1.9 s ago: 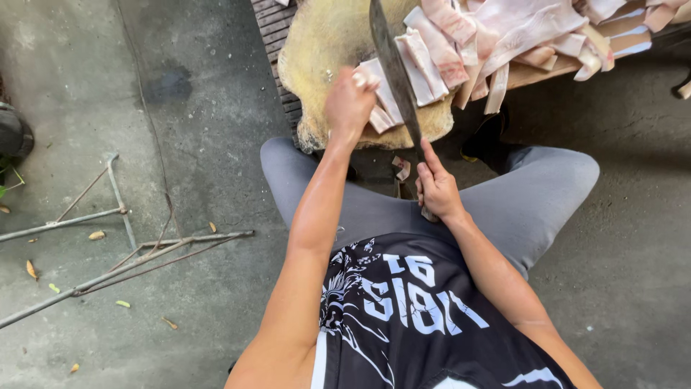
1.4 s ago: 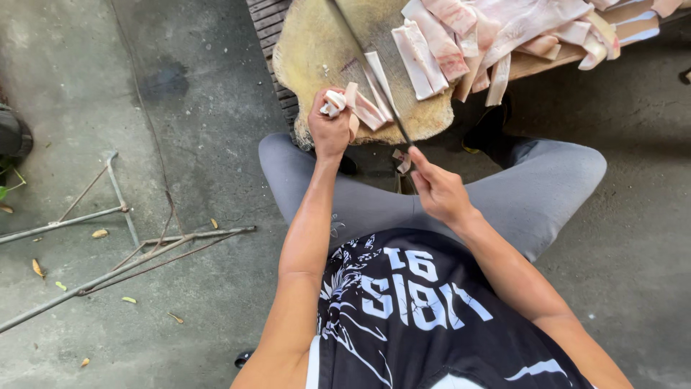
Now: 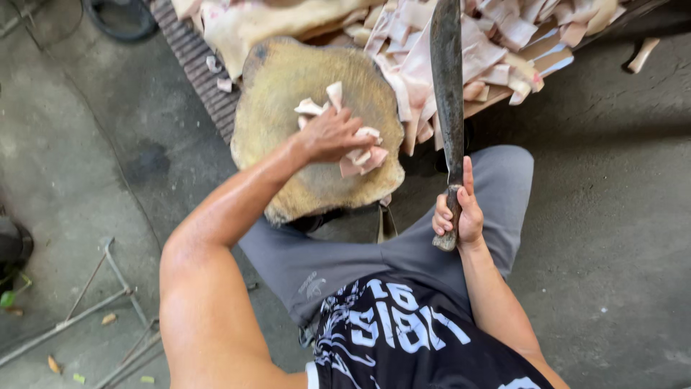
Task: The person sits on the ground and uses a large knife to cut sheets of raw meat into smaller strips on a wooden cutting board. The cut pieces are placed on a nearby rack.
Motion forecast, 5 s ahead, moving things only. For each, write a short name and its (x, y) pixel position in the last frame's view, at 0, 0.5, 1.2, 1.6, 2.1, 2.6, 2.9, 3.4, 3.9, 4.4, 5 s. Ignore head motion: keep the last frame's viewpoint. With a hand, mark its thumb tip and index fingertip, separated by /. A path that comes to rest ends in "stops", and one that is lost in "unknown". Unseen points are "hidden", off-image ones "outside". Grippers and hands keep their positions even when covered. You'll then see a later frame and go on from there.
large knife: (450, 113) (459, 114) (513, 103) (485, 107) (526, 105) (414, 114) (399, 118) (345, 121) (397, 127) (366, 91) (341, 120)
sheet of pork skin: (416, 70) (416, 70) (416, 70) (434, 69) (456, 63) (328, 140) (335, 141) (321, 151) (320, 157) (318, 160) (312, 159)
left hand: (352, 148)/(370, 141) outside (406, 53)/(414, 50) (441, 48)/(448, 19) (425, 55)/(437, 43) (299, 173)/(283, 155) (289, 144)/(283, 141) (269, 186)/(261, 182) (278, 192)/(273, 184) (280, 186)/(275, 178) (280, 181)/(275, 174)
right hand: (464, 187)/(468, 157) (451, 184)/(443, 178) (481, 177)/(477, 175) (465, 172)/(459, 167) (482, 183)/(479, 174) (424, 193)/(419, 179) (414, 181)/(418, 153) (384, 189)/(375, 166) (409, 217)/(409, 199) (401, 167)/(395, 138) (387, 182)/(379, 158)

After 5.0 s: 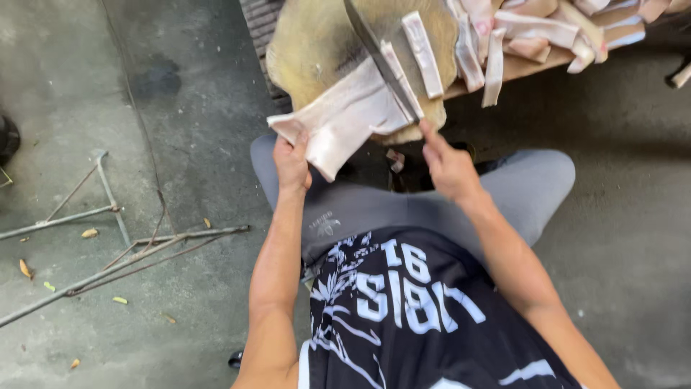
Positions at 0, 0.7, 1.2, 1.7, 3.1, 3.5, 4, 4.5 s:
large knife: (389, 73) (384, 80) (380, 86) (363, 96) (390, 85) (401, 84) (545, 70) (430, 84)
sheet of pork skin: (340, 116) (329, 112) (328, 142) (339, 147) (307, 56) (307, 56) (307, 56) (308, 48)
pair of long pork skin strips: (422, 54) (422, 54) (422, 54) (422, 54) (422, 54) (422, 54) outside outside
small pork scrap: hidden hidden hidden (381, 120) (395, 99) (378, 93) (408, 9) (408, 9)
left hand: (302, 133)/(298, 125) (296, 125)/(290, 116) (307, 165)/(299, 156) (321, 171)/(311, 164) (377, 110)/(370, 106) (369, 102)/(363, 101) (468, 7)/outside (284, 72)/(267, 77)
right hand: (423, 151)/(421, 123) (430, 155)/(427, 128) (413, 177)/(417, 144) (390, 178)/(390, 151) (423, 185)/(427, 157) (426, 179)/(431, 149) (496, 169)/(526, 141) (437, 165)/(448, 134)

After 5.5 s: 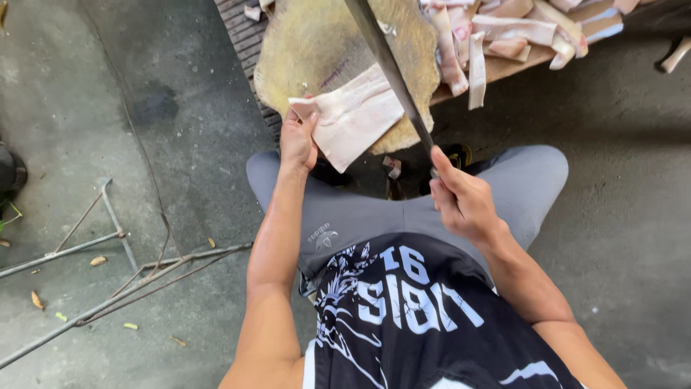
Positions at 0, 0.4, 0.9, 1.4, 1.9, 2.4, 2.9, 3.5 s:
large knife: (397, 84) (378, 93) (419, 90) (403, 62) (394, 81) (371, 96) (406, 88) (385, 74)
left hand: (315, 117)/(311, 100) (314, 120)/(308, 106) (319, 114)/(313, 100) (324, 115)/(315, 100) (336, 140)/(324, 138) (341, 147)/(343, 138) (344, 143)/(348, 139) (351, 152)/(352, 143)
right hand: (435, 183)/(440, 151) (417, 171)/(414, 143) (427, 182)/(434, 159) (425, 145)/(426, 117) (421, 160)/(422, 129) (404, 183)/(405, 156) (424, 179)/(432, 149) (413, 159)/(412, 124)

